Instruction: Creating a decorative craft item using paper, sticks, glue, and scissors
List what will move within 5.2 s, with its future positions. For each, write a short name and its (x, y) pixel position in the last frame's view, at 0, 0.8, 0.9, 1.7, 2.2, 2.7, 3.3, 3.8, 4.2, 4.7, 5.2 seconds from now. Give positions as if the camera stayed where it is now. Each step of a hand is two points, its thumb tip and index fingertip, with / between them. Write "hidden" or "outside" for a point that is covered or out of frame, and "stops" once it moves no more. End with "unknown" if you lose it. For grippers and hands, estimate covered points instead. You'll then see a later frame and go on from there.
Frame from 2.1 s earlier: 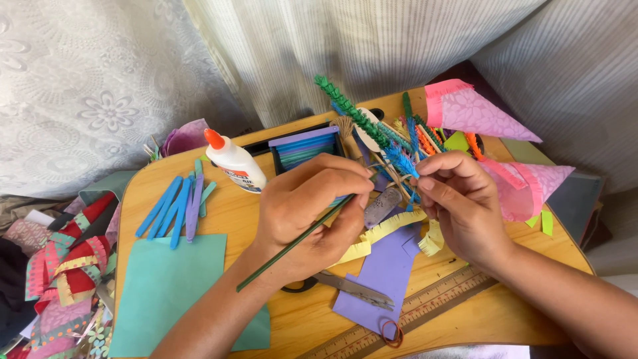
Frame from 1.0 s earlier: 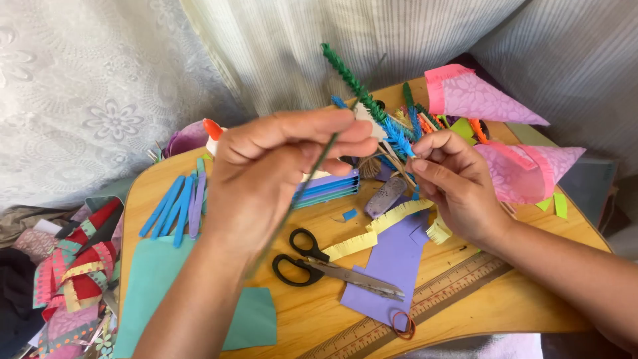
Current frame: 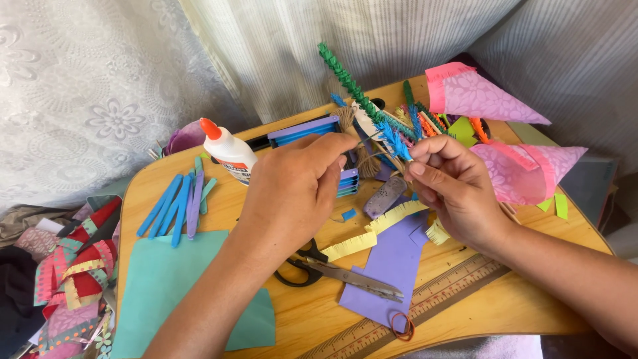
thin dark green stick: (367, 139) (359, 147) (361, 159) (355, 144) (361, 160) (359, 160) (353, 143) (364, 157) (245, 214) (234, 197) (239, 193)
left hand: (334, 157)/(354, 143) (333, 162)/(358, 145) (341, 167)/(357, 161) (325, 165)/(338, 159) (333, 171)/(347, 169) (335, 163)/(353, 156) (328, 159)/(344, 150) (342, 168)/(359, 162) (345, 174)/(360, 173) (330, 163)/(350, 162) (338, 169)/(355, 166)

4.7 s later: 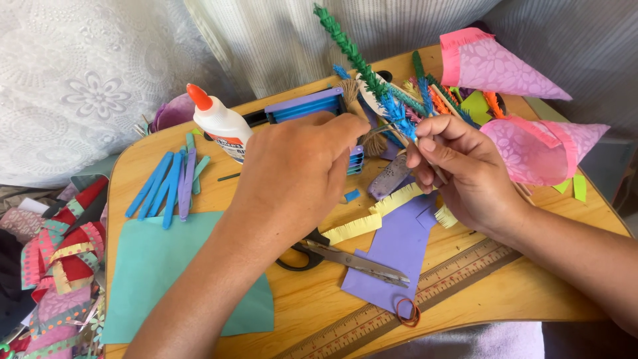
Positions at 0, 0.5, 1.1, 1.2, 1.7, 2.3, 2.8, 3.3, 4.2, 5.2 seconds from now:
green and blue fringed paper stick: (372, 82) (370, 86) (369, 88) (368, 88) (375, 83) (384, 73) (453, 38) (443, 44) (389, 54) (301, 22)
thin dark green stick: (229, 177) (235, 171) (234, 172) (237, 173) (243, 186) (235, 192) (231, 190) (379, 250) (353, 240) (353, 240)
left hand: (338, 139)/(360, 137) (346, 146)/(365, 142) (345, 155)/(364, 154) (347, 148)/(366, 144) (357, 148)/(379, 144) (343, 146)/(364, 142) (349, 165)/(361, 173) (366, 237)/(370, 239) (394, 154)/(382, 168) (309, 117)/(308, 113)
right hand: (424, 142)/(421, 136) (423, 145)/(417, 137) (420, 147)/(416, 140) (420, 147)/(415, 142) (419, 144)/(413, 142) (422, 142)/(420, 136) (453, 103)/(450, 97) (438, 117)/(437, 96) (495, 82)/(494, 101) (427, 129)/(438, 120)

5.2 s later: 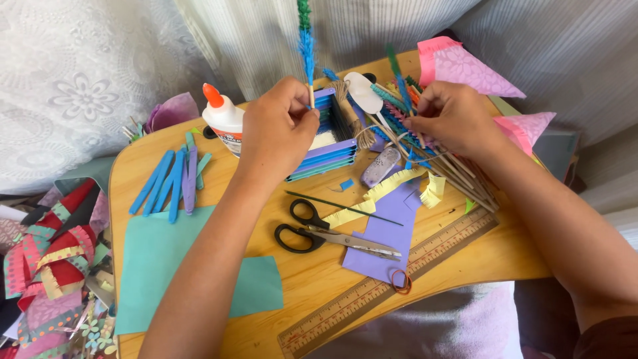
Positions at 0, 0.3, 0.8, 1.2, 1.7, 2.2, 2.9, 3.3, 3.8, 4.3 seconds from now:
green and blue fringed paper stick: (305, 30) (310, 24) (378, 64) (380, 66) (385, 67) (384, 70) (391, 73) (390, 72) (411, 82) (417, 77)
green and blue fringed paper stick: (400, 80) (410, 40) (415, 56) (416, 56) (413, 59) (407, 59) (422, 55) (419, 57) (431, 66) (444, 66)
left hand: (311, 113)/(311, 108) (324, 107)/(322, 103) (383, 144)/(381, 139) (384, 147)/(387, 142) (389, 149)/(391, 144) (396, 155)/(393, 145) (394, 154)/(389, 146) (392, 153)/(388, 145) (394, 160)/(394, 151) (400, 166)/(403, 156)
right hand: (409, 123)/(419, 115) (416, 113)/(430, 95) (389, 143)/(396, 130) (389, 144)/(394, 132) (388, 145)/(395, 134) (391, 142)/(393, 133) (398, 137)/(394, 133) (397, 138)/(392, 133) (415, 117)/(417, 114) (436, 104)/(419, 105)

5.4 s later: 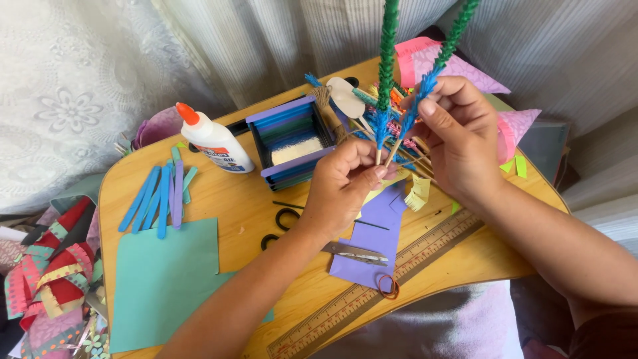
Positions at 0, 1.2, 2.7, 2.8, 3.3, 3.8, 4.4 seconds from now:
green and blue fringed paper stick: (385, 90) (362, 83) (372, 86) (365, 100) (359, 112) stops
green and blue fringed paper stick: (436, 72) (408, 65) (388, 57) (378, 72) (366, 98) (363, 103) (363, 103)
left hand: (386, 168)/(388, 159) (376, 162)/(379, 150) (354, 136)/(358, 128) (348, 129)/(349, 121) (342, 127)/(343, 118) (312, 133)/(319, 141) (302, 223)/(312, 208)
right hand: (426, 104)/(428, 95) (378, 143)/(374, 141) (411, 124)/(411, 116) (409, 131)/(404, 122) (401, 139)/(393, 116) (380, 133)/(376, 135) (327, 188)/(321, 180)

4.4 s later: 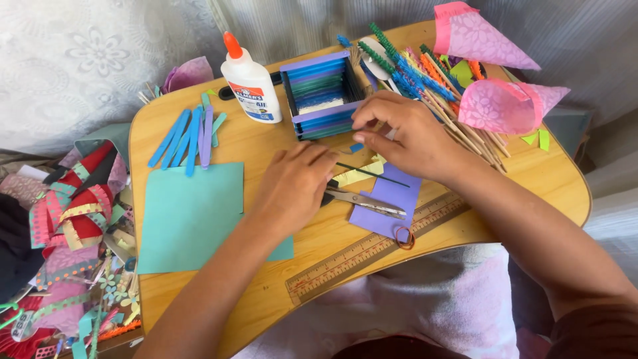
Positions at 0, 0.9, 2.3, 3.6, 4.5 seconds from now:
thin dark green stick: (359, 171) (359, 171) (358, 178) (324, 226) (284, 228)
yellow fringed paper strip: (361, 174) (361, 174) (368, 166) (353, 175) (370, 115)
black-handled scissors: (341, 194) (341, 194) (341, 194) (327, 199) (324, 192)
purple paper piece: (389, 197) (389, 197) (389, 197) (391, 204) (395, 180)
left hand: (326, 173)/(337, 159) (327, 171)/(324, 172) (333, 173)/(344, 170) (330, 211)/(321, 173) (323, 195)/(320, 188)
right hand: (357, 136)/(353, 127) (440, 112)/(414, 108) (389, 159)/(387, 156) (374, 172)/(378, 173) (386, 143)/(376, 124)

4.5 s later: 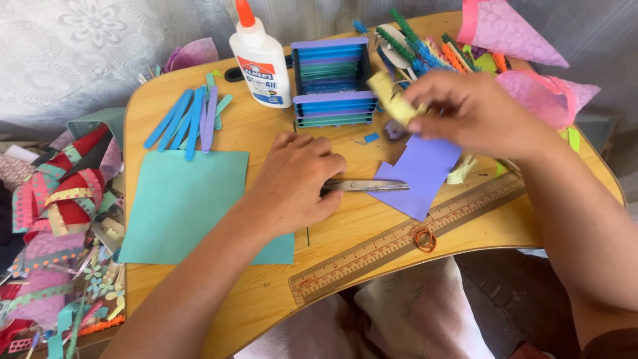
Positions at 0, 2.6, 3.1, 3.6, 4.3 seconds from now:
yellow fringed paper strip: (395, 100) hidden hidden hidden (370, 150)
green paper sheet: hidden outside (106, 296) (388, 226) (461, 56)
purple paper piece: (419, 175) hidden (410, 200) stops
left hand: (337, 188)/(333, 181) outside (127, 227)/(135, 207) (351, 171)/(356, 133) (241, 84)/(239, 68)

